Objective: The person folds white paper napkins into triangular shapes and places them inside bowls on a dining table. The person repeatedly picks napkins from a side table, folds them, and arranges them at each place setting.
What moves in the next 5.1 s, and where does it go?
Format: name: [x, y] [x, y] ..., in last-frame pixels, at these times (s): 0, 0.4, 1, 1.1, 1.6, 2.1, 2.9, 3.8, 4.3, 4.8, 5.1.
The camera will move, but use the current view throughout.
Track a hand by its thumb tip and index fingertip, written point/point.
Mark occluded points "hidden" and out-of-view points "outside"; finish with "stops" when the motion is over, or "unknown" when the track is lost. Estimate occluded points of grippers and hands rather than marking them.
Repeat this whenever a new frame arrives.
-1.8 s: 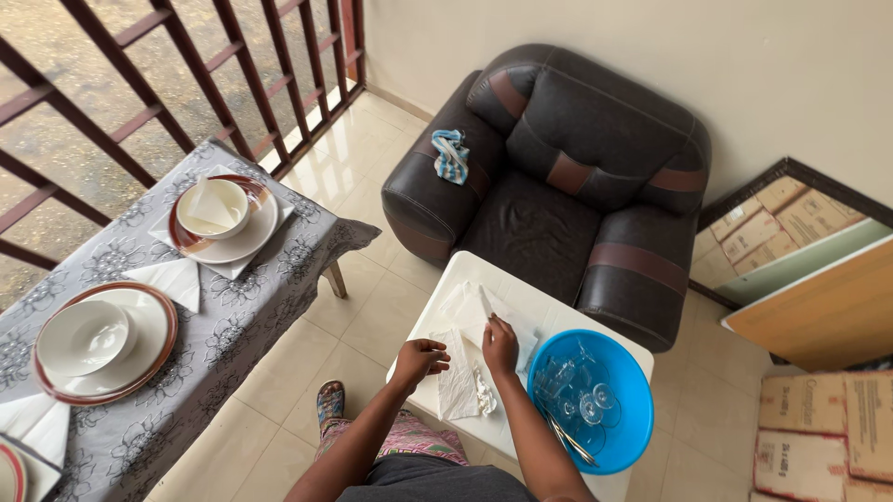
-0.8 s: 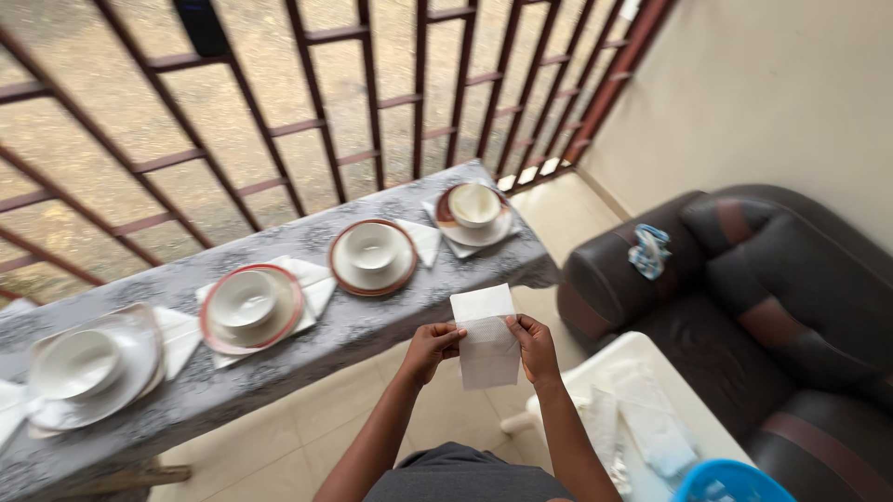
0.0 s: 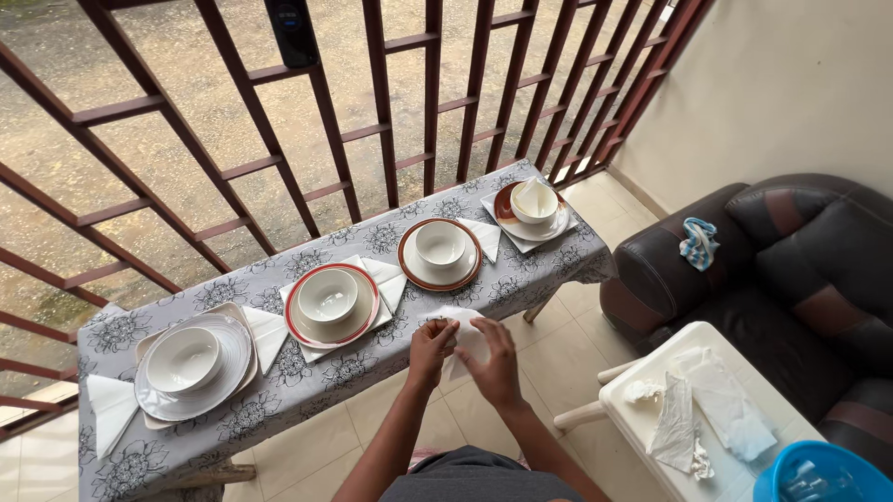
white paper napkin: [459, 335] [453, 313] [500, 322] [506, 319] [519, 326] [508, 333] [495, 349] [508, 327] [512, 334] [507, 333] [502, 333]
left hand: [454, 323]/[453, 329] [465, 322]/[467, 322] [505, 313]/[501, 307] [512, 312]/[508, 306] [516, 312]/[511, 304] [469, 320]/[475, 315] [473, 329]/[484, 336] [498, 317]/[511, 318] [498, 316]/[509, 320] [497, 323]/[500, 320] [489, 327]/[490, 320]
right hand: [459, 350]/[473, 320] [468, 347]/[470, 312] [514, 319]/[507, 302] [520, 316]/[512, 303] [541, 315]/[529, 312] [569, 327]/[558, 323] [529, 338]/[521, 330] [526, 325]/[524, 312] [540, 330]/[527, 332] [529, 330]/[547, 300] [526, 327]/[526, 313]

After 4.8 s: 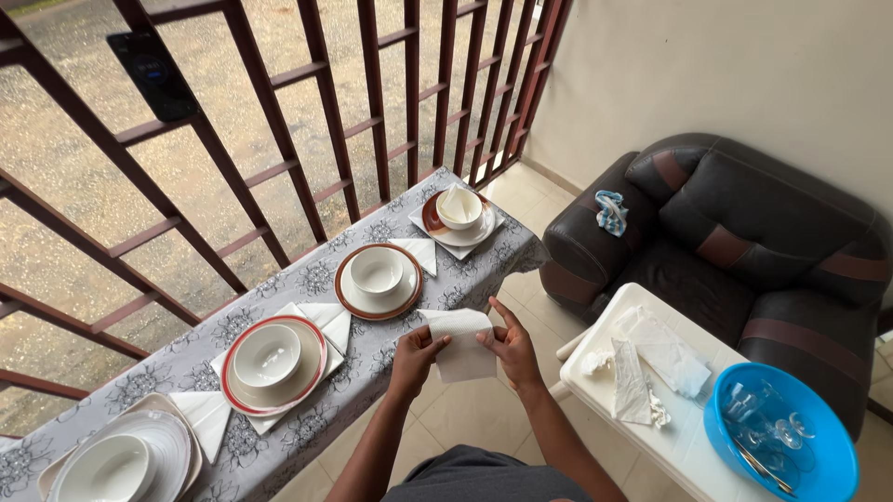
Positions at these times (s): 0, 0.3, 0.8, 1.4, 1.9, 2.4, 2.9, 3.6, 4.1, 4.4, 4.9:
white paper napkin: [460, 343] [456, 344] [448, 356] [441, 364] [441, 356] [448, 346] [453, 332] [450, 344] [447, 343] [447, 342] [443, 336]
left hand: [449, 337]/[451, 332] [442, 343]/[442, 335] [429, 350]/[428, 341] [426, 346]/[415, 346] [424, 333]/[428, 332] [435, 341]/[441, 335] [436, 346]/[438, 332] [425, 341]/[434, 333] [419, 338]/[430, 329] [415, 335]/[428, 327] [421, 329]/[432, 334]
right hand: [480, 335]/[490, 302] [477, 333]/[474, 319] [468, 341]/[464, 333] [461, 345]/[461, 343] [458, 344]/[453, 343] [468, 335]/[463, 334] [474, 326]/[470, 323] [480, 338]/[468, 331] [476, 336]/[470, 335] [477, 337]/[469, 335] [460, 335]/[458, 321]

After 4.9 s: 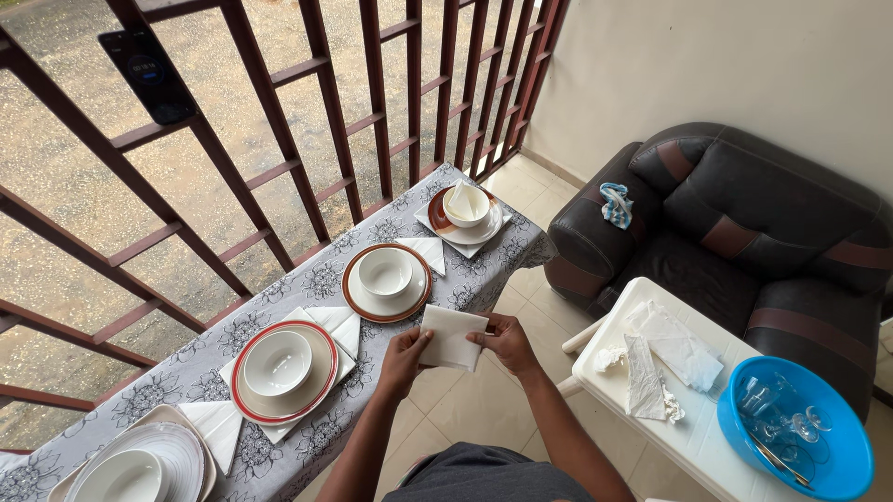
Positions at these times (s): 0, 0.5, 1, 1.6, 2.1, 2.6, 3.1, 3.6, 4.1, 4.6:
white paper napkin: [452, 337] [445, 346] [440, 348] [432, 348] [443, 331] [436, 337] [430, 338] [423, 338] [417, 338] [415, 338]
left hand: [430, 331]/[440, 335] [421, 327]/[434, 332] [422, 334]/[436, 333] [417, 335]/[425, 321] [415, 325]/[420, 315] [423, 332]/[433, 331] [414, 328]/[426, 331] [410, 326]/[424, 331] [406, 325]/[419, 330] [417, 333]/[419, 330]
right hand: [470, 337]/[467, 322] [463, 348]/[456, 329] [464, 347]/[453, 339] [460, 356]/[465, 359] [465, 324]/[475, 322] [457, 332]/[452, 322] [456, 342]/[447, 335] [448, 342]/[437, 329] [440, 354]/[426, 340] [434, 355]/[434, 328]

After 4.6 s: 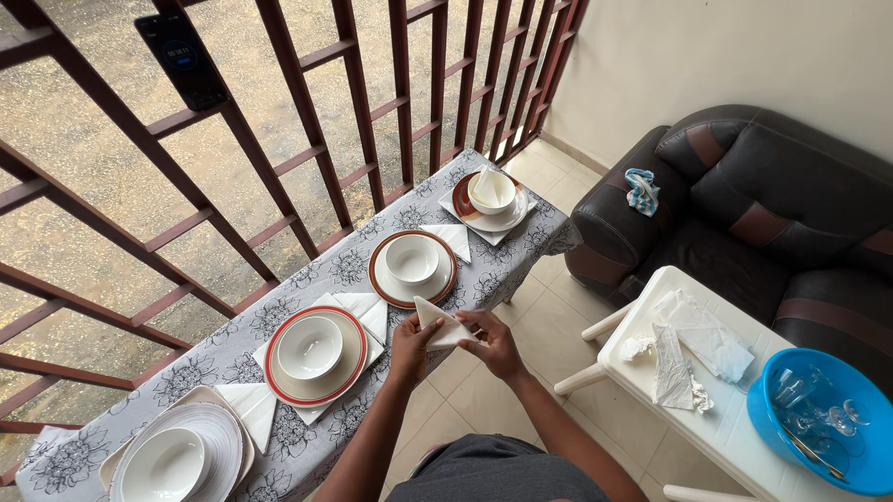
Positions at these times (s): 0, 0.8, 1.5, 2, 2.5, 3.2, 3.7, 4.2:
white paper napkin: [441, 325] [420, 329] [410, 322] [416, 273] [404, 251] stops
left hand: [440, 320]/[441, 317] [432, 335]/[428, 327] [419, 338]/[412, 326] [412, 326]/[405, 308] [395, 304]/[391, 296] [403, 308]/[399, 302] [459, 330]/[456, 321] [518, 354]/[516, 343]
right hand: [459, 341]/[458, 315] [450, 331]/[444, 332] [440, 325]/[436, 326] [435, 282]/[431, 277] [415, 254]/[414, 254] [422, 256]/[422, 242] [514, 295]/[519, 282] [605, 337]/[613, 328]

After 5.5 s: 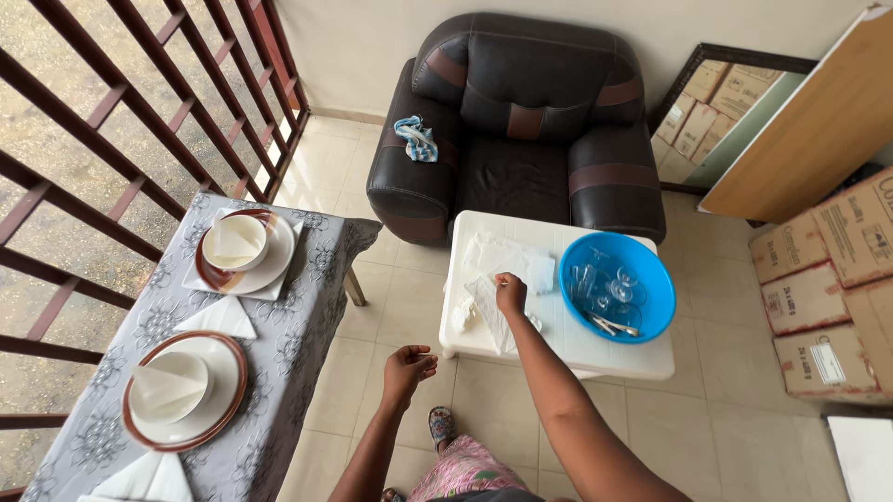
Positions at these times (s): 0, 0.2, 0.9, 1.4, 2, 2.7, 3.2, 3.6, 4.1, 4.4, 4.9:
white paper napkin: [511, 262] [511, 262] [510, 256] [500, 248] [348, 276] [153, 485] outside outside outside outside outside
left hand: [430, 356]/[427, 350] [437, 334]/[434, 329] [439, 307]/[435, 304] [437, 311]/[433, 307] [355, 332]/[356, 328] [173, 501]/[182, 478] outside outside outside outside outside
right hand: [498, 275]/[495, 270] [502, 275]/[495, 263] [497, 268]/[495, 260] [503, 248]/[502, 245] [366, 295]/[362, 287] outside outside outside outside outside outside

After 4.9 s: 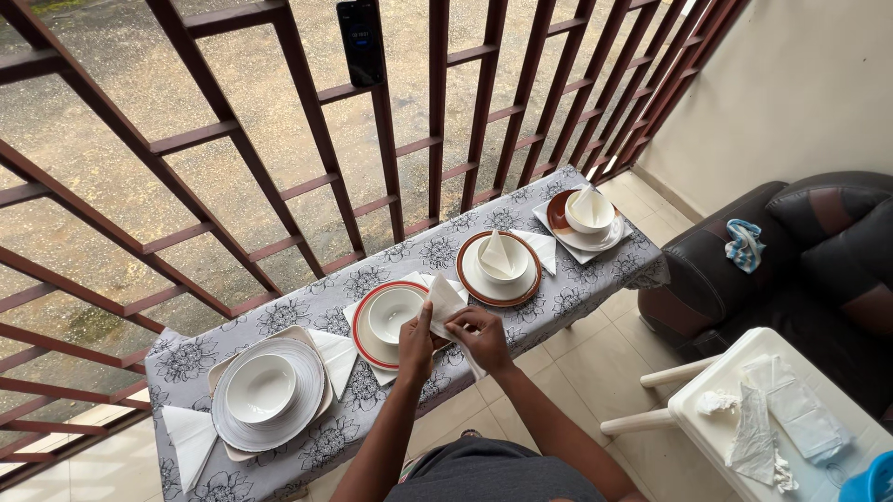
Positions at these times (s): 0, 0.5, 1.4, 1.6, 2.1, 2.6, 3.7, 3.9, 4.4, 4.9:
white paper napkin: [448, 307] [451, 305] [451, 339] [446, 341] [439, 352] [455, 344] [459, 347] [457, 349] [448, 342] [447, 343]
left hand: [423, 307]/[443, 315] [428, 305]/[449, 320] [408, 315]/[418, 317] [407, 319]/[418, 324] [445, 354]/[433, 339] [401, 351]/[406, 354] [397, 342]/[405, 330] [391, 332]/[409, 332] [399, 337]/[406, 330] [398, 333]/[405, 331]
right hand: [447, 326]/[446, 327] [445, 325]/[445, 324] [486, 319]/[481, 306] [479, 321]/[477, 307] [464, 331]/[468, 323] [491, 310]/[487, 302] [493, 324]/[486, 318] [492, 328]/[485, 323] [504, 302]/[484, 299] [489, 321]/[482, 308]

